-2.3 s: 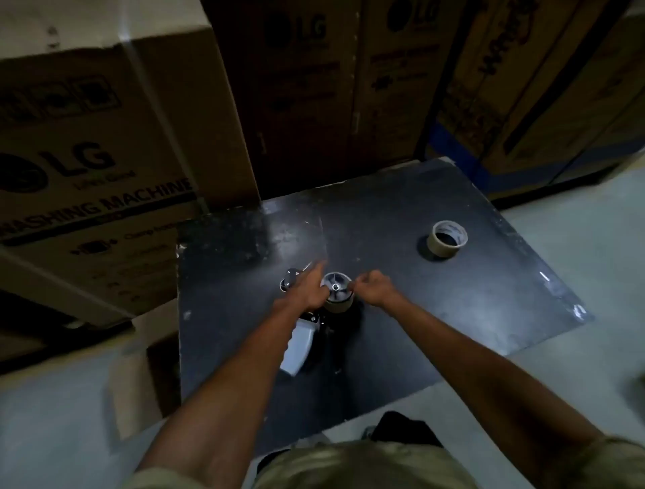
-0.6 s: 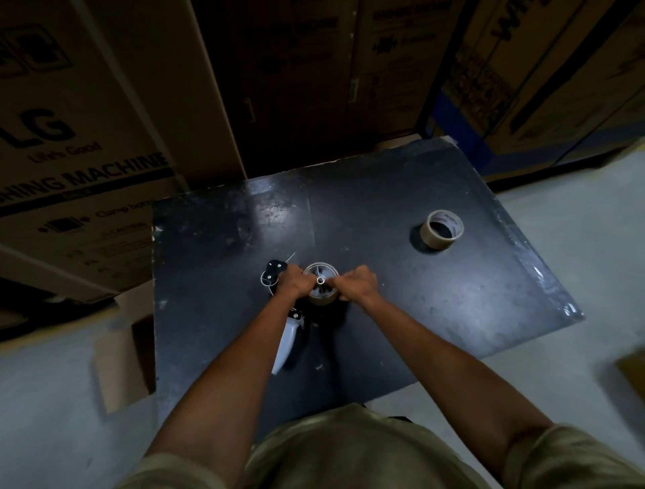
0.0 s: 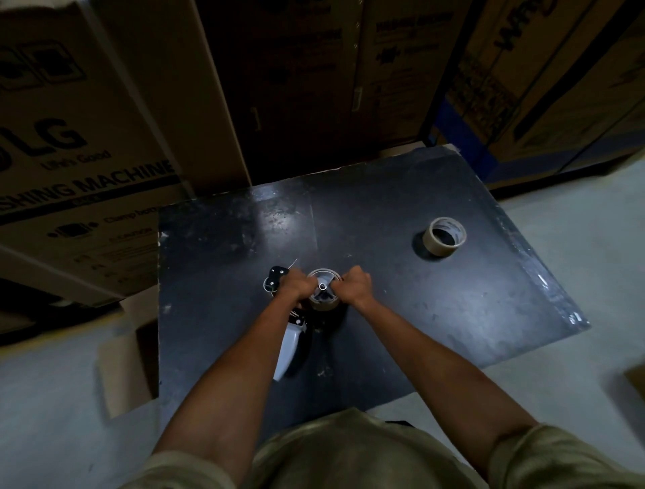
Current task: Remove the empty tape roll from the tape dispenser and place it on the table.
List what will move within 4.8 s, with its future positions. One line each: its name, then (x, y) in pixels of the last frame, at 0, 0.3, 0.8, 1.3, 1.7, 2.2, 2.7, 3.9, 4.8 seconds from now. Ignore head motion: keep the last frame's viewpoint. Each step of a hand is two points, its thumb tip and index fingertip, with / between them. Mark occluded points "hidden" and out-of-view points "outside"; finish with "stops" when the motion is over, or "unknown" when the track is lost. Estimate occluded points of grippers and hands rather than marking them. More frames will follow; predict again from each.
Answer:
empty tape roll with red inside: (324, 288) (323, 288) (324, 288) (323, 289) (324, 288) (324, 288) (324, 287) (320, 283) (416, 292)
left hand: (312, 284)/(310, 289) (316, 284)/(306, 284) (321, 289)/(310, 290) (315, 285)/(309, 288) (320, 283)/(312, 289) (314, 289)/(308, 299) (313, 282)/(315, 291) (292, 290)/(304, 289) (374, 303)/(375, 277)
right hand: (329, 281)/(338, 289) (328, 282)/(339, 287) (332, 291)/(336, 296) (328, 282)/(344, 282) (325, 287)/(337, 292) (328, 283)/(341, 285) (318, 290)/(328, 282) (311, 305)/(320, 271) (398, 308)/(425, 283)

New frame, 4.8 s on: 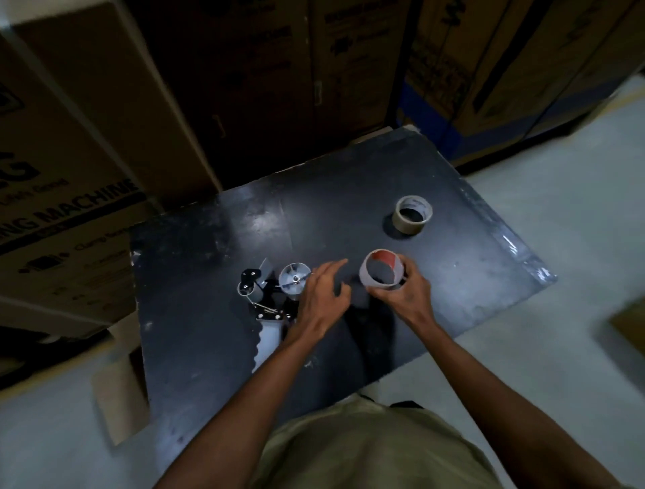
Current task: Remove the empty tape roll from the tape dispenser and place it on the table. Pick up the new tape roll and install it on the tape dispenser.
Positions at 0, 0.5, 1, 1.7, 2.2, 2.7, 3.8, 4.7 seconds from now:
tape dispenser with gray handle: (274, 305) (274, 305) (274, 305) (274, 305) (267, 308) (269, 309) (278, 248) (290, 243)
empty tape roll with red inside: (382, 270) (479, 268) (488, 261) stops
left hand: (342, 287)/(342, 262) (407, 286)/(409, 265) (411, 275)/(414, 254) (311, 268)/(314, 245) (233, 299)/(237, 280) (225, 328)/(223, 308) (244, 254)/(267, 266) (261, 243)/(271, 263)
right hand: (367, 289)/(390, 261) (462, 282)/(493, 259) (468, 272)/(505, 249) (348, 303)/(367, 261) (266, 349)/(282, 340) (250, 346)/(248, 341) (283, 289)/(283, 288) (295, 289)/(296, 288)

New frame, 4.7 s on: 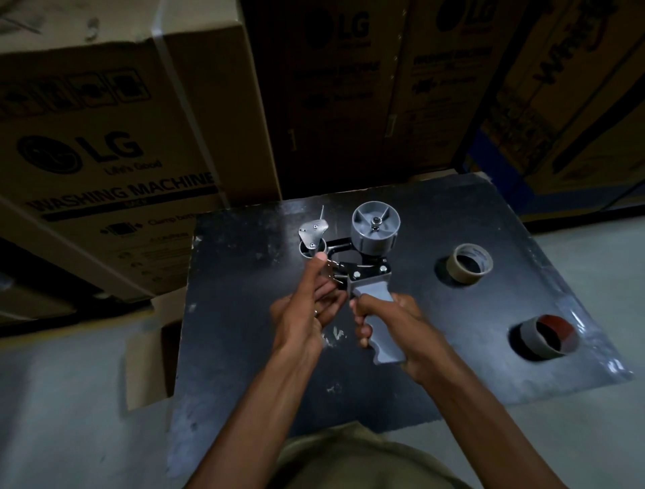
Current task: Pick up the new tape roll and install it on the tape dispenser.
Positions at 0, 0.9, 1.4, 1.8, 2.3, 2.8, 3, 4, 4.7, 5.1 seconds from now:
tape dispenser with gray handle: (356, 265) (368, 261) (371, 267) (365, 294) (365, 306) (375, 311) stops
brown tape roll: (469, 263) (469, 263) (469, 263) (469, 263) (469, 263) (469, 262) (468, 264) (385, 283) (383, 306) (384, 294)
left hand: (329, 259)/(331, 279) (342, 261)/(348, 283) (334, 278)/(344, 296) (299, 319)/(310, 316) (311, 321)/(322, 318) (323, 313)/(339, 314) (328, 308)/(344, 311) (377, 298)/(382, 297) (370, 293)/(377, 291) (373, 317)/(371, 298)
right hand: (351, 312)/(352, 310) (354, 298)/(356, 303) (357, 301)/(360, 307) (353, 329)/(358, 328) (353, 340)/(359, 342) (456, 291)/(473, 273) (461, 295)/(471, 278) (400, 272)/(387, 268) (394, 280)/(380, 288) (397, 277)/(383, 278)

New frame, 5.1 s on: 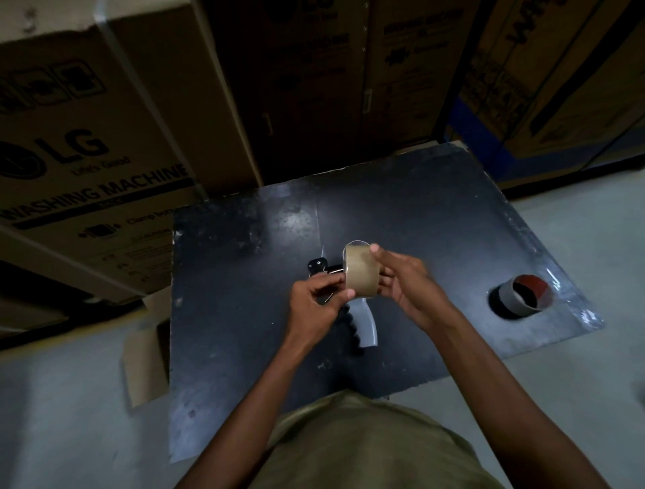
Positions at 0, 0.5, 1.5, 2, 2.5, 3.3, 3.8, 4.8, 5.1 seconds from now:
brown tape roll: (362, 270) (362, 275) (364, 286) (357, 299) (357, 286) (357, 288) (361, 280) (353, 236) (353, 236)
left hand: (351, 293)/(348, 275) (351, 294)/(349, 292) (367, 313)/(354, 313) (347, 284)/(349, 273) (338, 273)/(338, 274) (338, 290)/(335, 289) (340, 287)/(339, 289) (340, 267)/(330, 220) (353, 264)/(340, 229)
right hand: (371, 252)/(359, 254) (365, 263)/(354, 267) (371, 247)/(352, 279) (355, 299)/(347, 301) (343, 294)/(354, 258) (351, 313)/(346, 260) (365, 304)/(344, 261) (361, 271)/(343, 222) (360, 272)/(344, 222)

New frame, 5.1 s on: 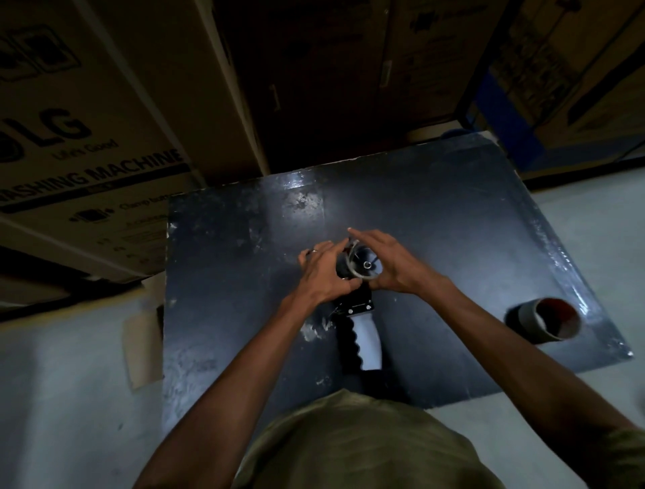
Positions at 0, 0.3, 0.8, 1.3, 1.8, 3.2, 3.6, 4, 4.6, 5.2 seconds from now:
left hand: (360, 281)/(348, 237) (373, 281)/(354, 237) (376, 283)/(355, 239) (368, 287)/(350, 243) (372, 285)/(353, 244) (367, 287)/(352, 247) (367, 287)/(354, 246) (366, 287)/(351, 248) (353, 290)/(339, 247) (346, 283)/(342, 277)
right hand: (368, 286)/(353, 229) (374, 282)/(366, 241) (373, 283)/(369, 249) (364, 284)/(367, 246) (373, 284)/(372, 248) (370, 290)/(370, 246) (369, 289)/(372, 244) (367, 290)/(371, 245) (372, 291)/(379, 242) (364, 350)/(361, 340)

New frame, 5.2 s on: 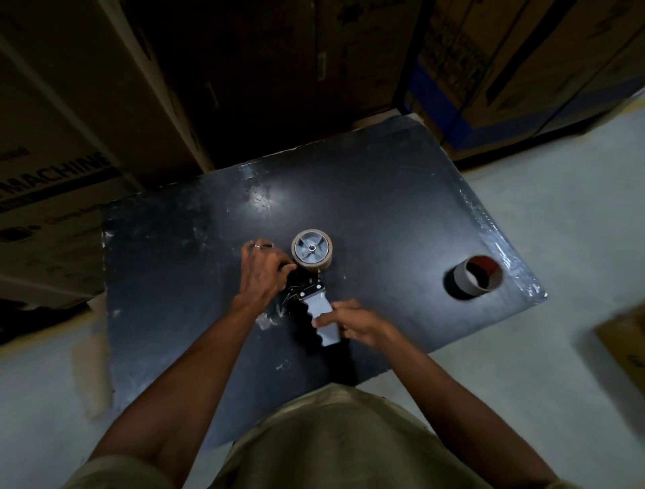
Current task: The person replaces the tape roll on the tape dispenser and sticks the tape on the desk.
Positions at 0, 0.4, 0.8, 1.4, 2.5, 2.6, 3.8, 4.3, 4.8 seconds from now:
tape dispenser with gray handle: (305, 284) (306, 284) (302, 283) (297, 284) (293, 282) (293, 283) (283, 280) stops
left hand: (294, 267)/(290, 263) (294, 273)/(290, 271) (287, 282)/(285, 278) (280, 298)/(279, 295) (246, 305)/(242, 306) (245, 300)/(241, 301) (255, 276)/(266, 266) (256, 277)/(264, 265) (249, 282)/(263, 267)
right hand: (316, 328)/(314, 320) (304, 313)/(310, 313) (301, 311)/(308, 311) (302, 311)/(309, 312) (300, 311)/(314, 304) (301, 311)/(314, 303) (280, 302)/(280, 292) (278, 301)/(282, 295) (277, 300)/(286, 297)

